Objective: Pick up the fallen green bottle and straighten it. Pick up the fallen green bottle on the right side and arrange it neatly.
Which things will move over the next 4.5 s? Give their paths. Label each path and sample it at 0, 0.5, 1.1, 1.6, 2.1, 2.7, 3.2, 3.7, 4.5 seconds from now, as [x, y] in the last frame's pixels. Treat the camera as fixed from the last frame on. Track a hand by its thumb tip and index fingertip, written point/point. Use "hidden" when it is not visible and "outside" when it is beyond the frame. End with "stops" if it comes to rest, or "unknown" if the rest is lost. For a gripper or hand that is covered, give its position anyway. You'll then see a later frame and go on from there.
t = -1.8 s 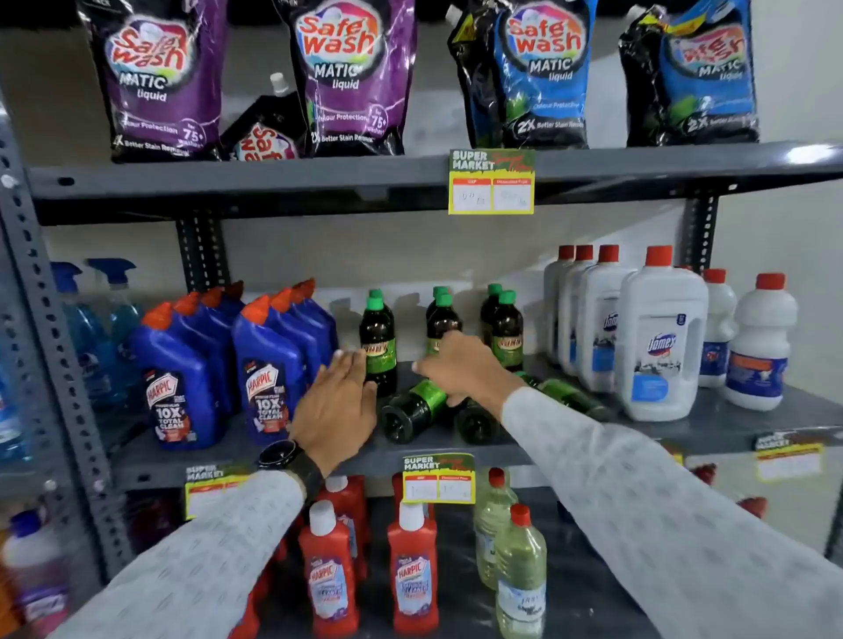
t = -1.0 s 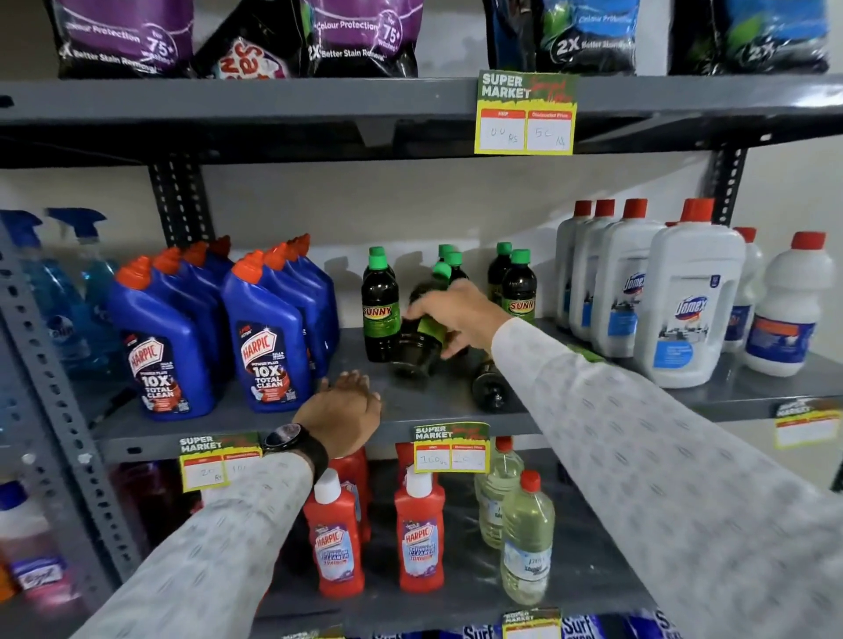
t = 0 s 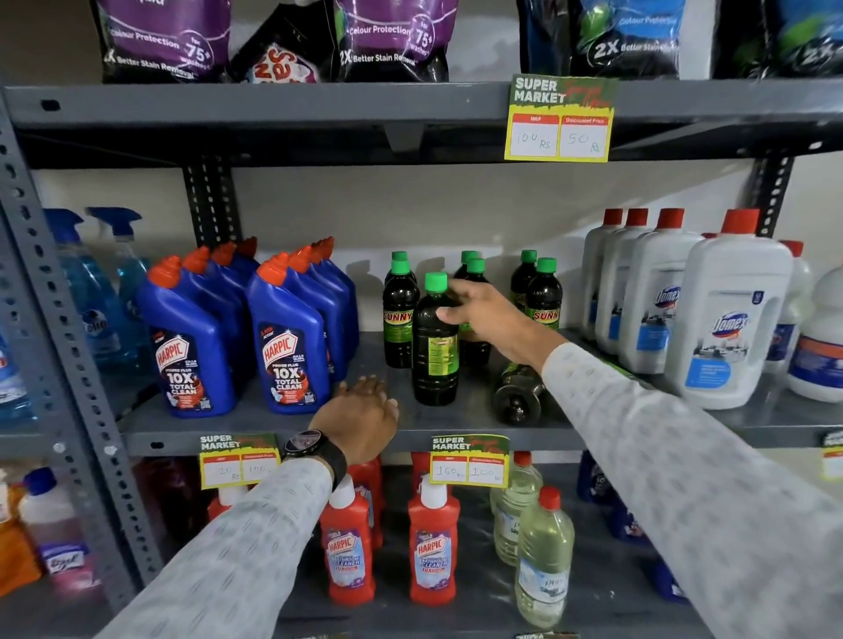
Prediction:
dark Sunny bottle with green cap: [519, 391] [519, 391] [519, 391] [524, 393] [534, 314] [532, 349] [531, 351] [524, 351] [521, 351]
left hand: [388, 402]/[379, 379] [388, 402]/[379, 379] [384, 403]/[375, 379] [405, 397]/[392, 382] [397, 396]/[386, 386] [405, 396]/[391, 378] stops
right hand: [437, 318]/[425, 293] [432, 310]/[438, 298] [415, 322]/[457, 299] [496, 366]/[527, 369] [511, 318]/[530, 303] [517, 342]/[548, 309] [509, 314]/[523, 302] [517, 315]/[521, 303] [508, 319]/[525, 300]

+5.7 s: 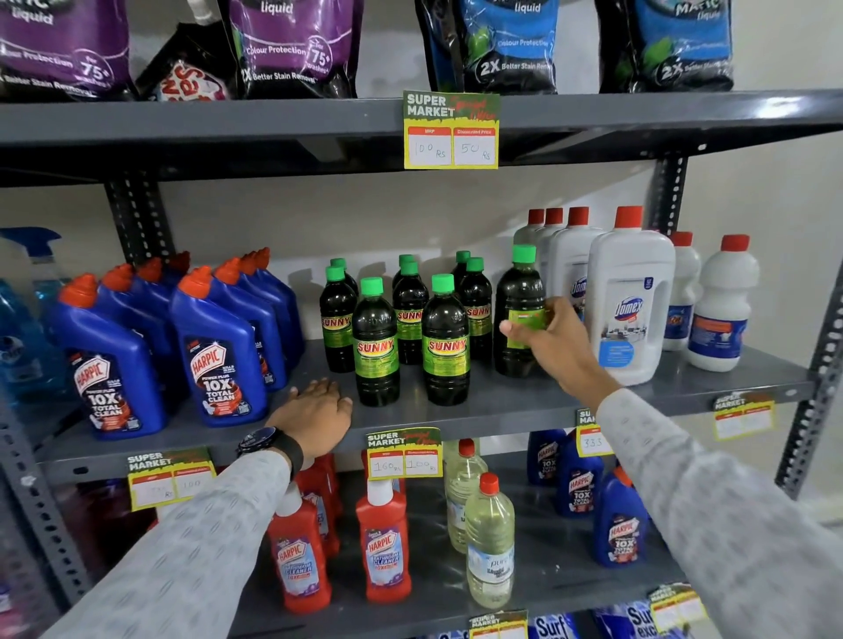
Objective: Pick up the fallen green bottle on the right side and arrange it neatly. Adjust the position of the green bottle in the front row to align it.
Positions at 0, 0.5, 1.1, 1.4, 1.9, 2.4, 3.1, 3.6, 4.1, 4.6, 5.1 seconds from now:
dark Sunny bottle with green cap: [375, 348] [375, 348] [375, 348] [375, 348] [375, 348] [375, 348] [375, 345] [344, 350] [334, 353] stops
dark Sunny bottle with green cap: [445, 345] [445, 345] [445, 345] [445, 345] [445, 345] [445, 345] [446, 344] [427, 346] [418, 348] stops
dark Sunny bottle with green cap: [520, 316] [514, 338] stops
left hand: [344, 397]/[332, 381] [345, 398]/[333, 381] [344, 397]/[332, 380] [344, 399]/[333, 382] [345, 397]/[333, 381] [345, 397]/[334, 380] [395, 392]/[361, 344] [356, 396]/[325, 350] [344, 397]/[312, 351] [313, 402]/[296, 373] [317, 421]/[303, 428]
right hand: [502, 324]/[531, 313] [497, 328]/[528, 317] [496, 307]/[523, 293] [516, 286]/[519, 279] [499, 312]/[520, 296] [502, 311]/[519, 294] [430, 389]/[475, 348] [420, 384]/[448, 351] [413, 388]/[438, 353] [512, 362]/[522, 339] [497, 378]/[532, 347]

